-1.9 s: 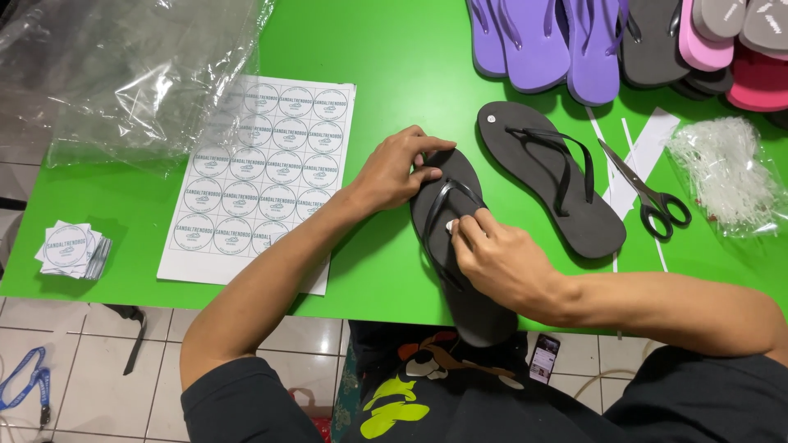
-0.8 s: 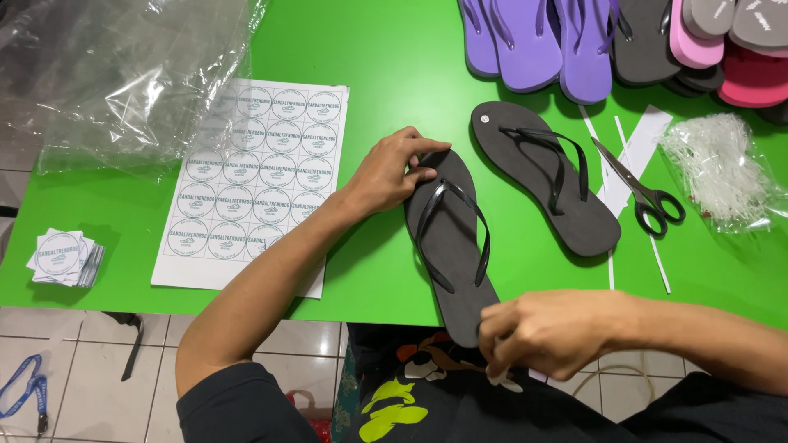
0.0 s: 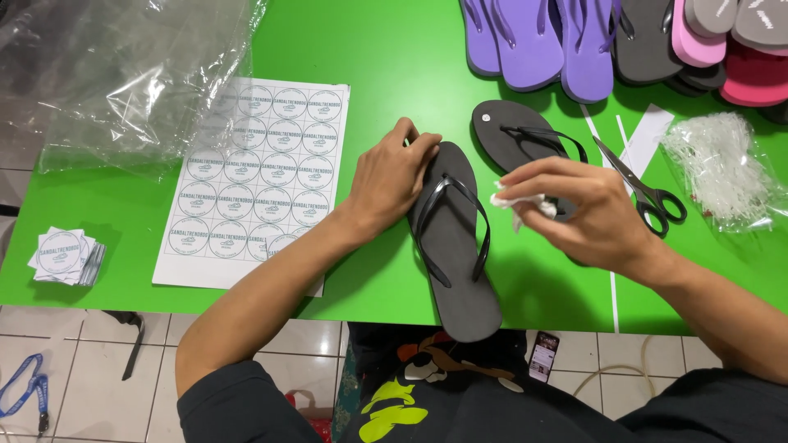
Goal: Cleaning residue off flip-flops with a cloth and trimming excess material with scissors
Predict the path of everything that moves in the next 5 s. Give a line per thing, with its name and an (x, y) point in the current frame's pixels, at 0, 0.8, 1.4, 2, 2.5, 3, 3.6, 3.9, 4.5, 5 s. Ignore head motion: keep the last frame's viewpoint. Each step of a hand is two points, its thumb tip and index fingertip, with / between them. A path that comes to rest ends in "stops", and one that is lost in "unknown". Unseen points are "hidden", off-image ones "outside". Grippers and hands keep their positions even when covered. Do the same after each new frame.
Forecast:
black flip-flop: (453, 241) (439, 210) (436, 208) (437, 183) (429, 180) (441, 195) (444, 196) (440, 191) (417, 194) (425, 207)
black flip-flop with white sticker: (537, 162) (537, 162) (537, 162) (537, 162) (537, 162) (537, 162) (537, 162) (537, 162) (537, 162) (520, 197)
small white cloth: (520, 204) (523, 170) (484, 204) (504, 154) (468, 199) (444, 231) (434, 259) (406, 275) (572, 161) (515, 220)
left hand: (432, 150)/(437, 143) (428, 175)/(457, 160) (423, 175)/(465, 152) (427, 167)/(459, 132) (431, 160)/(453, 128) (438, 182)/(464, 153) (456, 163)/(469, 150) (453, 159)/(464, 152) (415, 186)/(437, 142) (453, 177)/(425, 156)
right hand: (514, 206)/(503, 203) (522, 169)/(510, 162) (490, 207)/(478, 202) (514, 160)/(499, 156) (485, 218)/(466, 222) (447, 251)/(439, 256) (447, 294)/(435, 296) (418, 301)/(405, 300) (573, 174)/(565, 150) (516, 221)/(503, 205)

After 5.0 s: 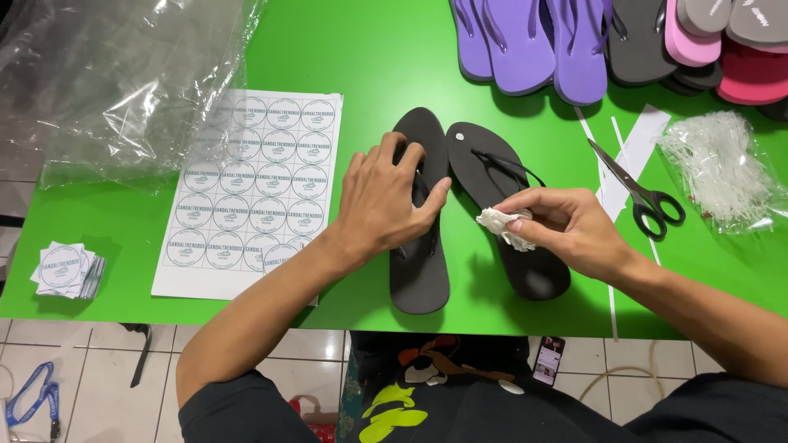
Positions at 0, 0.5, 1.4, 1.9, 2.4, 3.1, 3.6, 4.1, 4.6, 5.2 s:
black flip-flop with white sticker: (507, 206) (491, 209) (492, 220) (492, 220) (492, 220) (505, 217) stops
small white cloth: (506, 226) (470, 245) hidden hidden hidden hidden outside stops
left hand: (444, 184)/(417, 164) (453, 193)/(438, 156) (457, 182)/(442, 146) (442, 173)/(440, 147) (436, 191)/(435, 149) (439, 191)/(428, 150) (439, 191)/(431, 148) (445, 204)/(439, 152) (448, 201)/(459, 160) (467, 214)/(482, 191)
right hand: (508, 227)/(496, 211) (476, 250)/(463, 236) unknown

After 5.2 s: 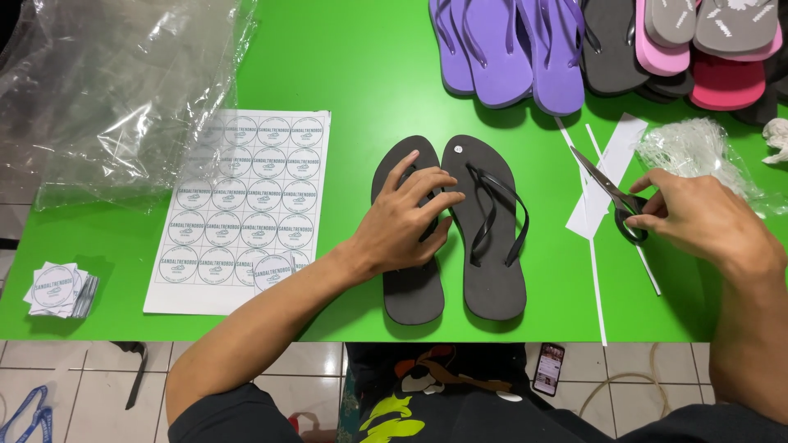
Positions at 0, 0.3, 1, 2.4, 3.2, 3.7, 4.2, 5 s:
black flip-flop with white sticker: (488, 226) (488, 226) (498, 212) (408, 157) (386, 149) (418, 167) (429, 183) (430, 206)
black-handled scissors: (617, 197) (636, 185) (598, 179) (533, 226) (508, 240) (510, 249) (511, 277) (503, 252)
left hand: (449, 220)/(461, 197) (452, 215)/(473, 186) (474, 168)/(490, 163) (458, 231)/(466, 204) (447, 203)/(455, 194) (462, 226)/(467, 171) (444, 202)/(452, 181) (429, 204)/(431, 175)
right hand: (632, 229)/(635, 195) (655, 201)/(640, 176) (605, 213)/(600, 166) (497, 257)/(524, 204) (489, 276)/(506, 236) (499, 263)/(513, 242) (501, 283)/(512, 264) (486, 276)/(501, 251)

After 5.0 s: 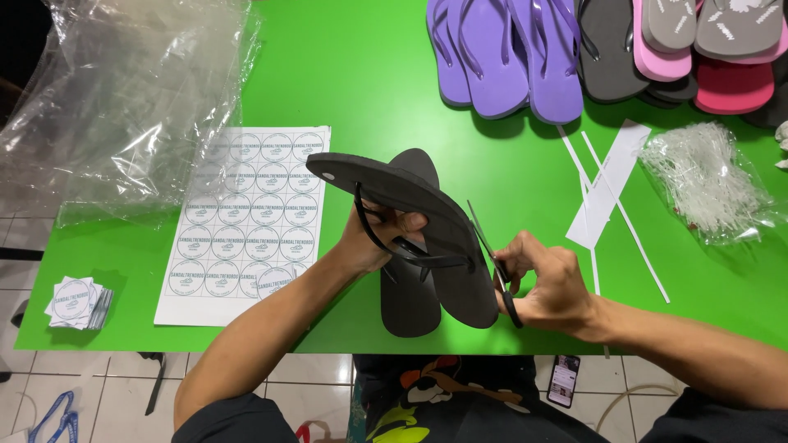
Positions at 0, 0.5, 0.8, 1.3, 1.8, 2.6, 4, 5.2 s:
black flip-flop with white sticker: (425, 219) (424, 218) (425, 216) (427, 217) (428, 218) (435, 220) (437, 226) (443, 234)
black-handled scissors: (496, 265) (496, 260) (497, 256) (497, 258) (503, 252) stops
left hand: (425, 216)/(426, 188) (420, 217)/(421, 190) (423, 217)/(423, 189) (427, 220)/(427, 190) (423, 223)/(423, 195) (427, 228)/(427, 195) (435, 231)/(439, 208) (441, 237)/(449, 218)
right hand: (483, 288)/(498, 262) (489, 280)/(506, 258) (488, 274)/(507, 257) (490, 279)/(508, 255) (488, 275)/(508, 254) (493, 269)/(511, 248) stops

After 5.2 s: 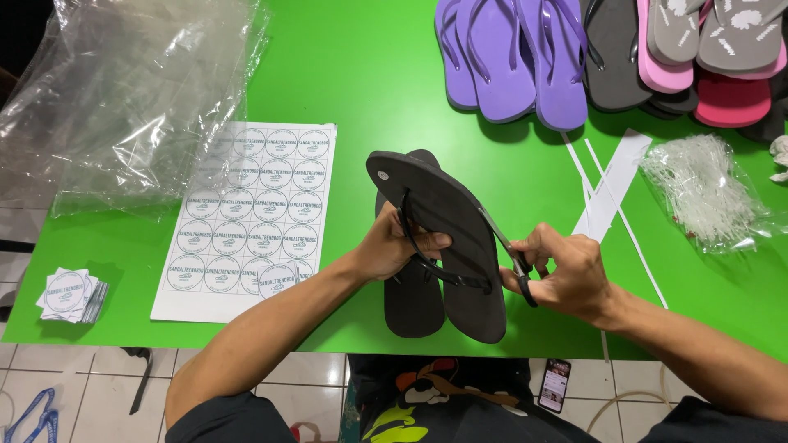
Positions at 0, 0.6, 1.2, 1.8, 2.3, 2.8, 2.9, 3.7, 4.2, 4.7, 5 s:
black flip-flop with white sticker: (452, 236) (451, 239) (452, 240) (472, 265) (456, 270) (451, 260) (451, 261) (452, 278) (420, 310) (431, 300) (431, 298)
black-handled scissors: (511, 252) (516, 251) (521, 248) (525, 255) (540, 249) (517, 254) (517, 252) (540, 233) (554, 248) (526, 265) (525, 265)
left hand: (449, 239)/(457, 220) (452, 242)/(448, 245) (458, 243)/(447, 250) (442, 245)/(465, 184) (434, 218)/(440, 198) (424, 207)/(427, 189) (424, 208)/(427, 189) (433, 223)/(437, 205) (446, 252)/(443, 250) (448, 251)/(452, 244) (449, 247)/(452, 242)
right hand: (502, 268)/(518, 251) (507, 267)/(524, 248) (512, 267)/(530, 245) (507, 274)/(516, 264) (519, 270)/(538, 248) (509, 274)/(522, 255) (510, 272)/(523, 252) (520, 253)/(541, 233) (529, 279)/(558, 249) (521, 291)/(536, 271) (522, 284)/(531, 267)

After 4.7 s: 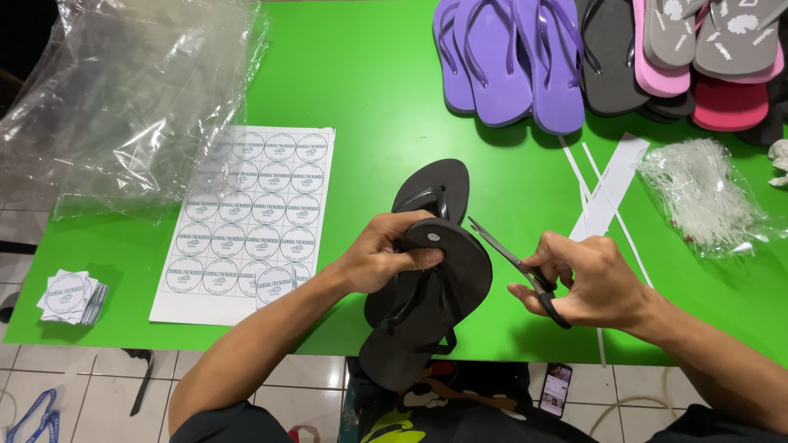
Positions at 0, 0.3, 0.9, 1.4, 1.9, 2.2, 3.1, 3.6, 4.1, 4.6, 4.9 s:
black flip-flop with white sticker: (426, 302) (426, 300) (420, 312) (415, 313) (412, 312) (410, 314) (406, 312) (409, 311) stops
black-handled scissors: (522, 267) (520, 267) (537, 264) (525, 274) (526, 272) (530, 274) (538, 268) (530, 276) (533, 269) (525, 273) (533, 267)
left hand: (443, 253)/(447, 246) (444, 249)/(447, 244) (449, 271)/(444, 267) (452, 278)/(451, 273) (450, 277)/(436, 274) (448, 281)/(439, 277) (446, 281)/(436, 276) (444, 275)/(435, 271) (444, 274)/(438, 267) (443, 268)/(445, 259) (442, 267)/(437, 263)
right hand: (517, 293)/(531, 273) (518, 286)/(526, 269) (527, 300)/(548, 267) (526, 307)/(548, 277) (526, 300)/(551, 276) (532, 313)/(558, 282) (536, 309)/(559, 276) (527, 313)/(553, 283) (526, 310)/(555, 275) (519, 308)/(551, 284) (520, 310)/(542, 272)

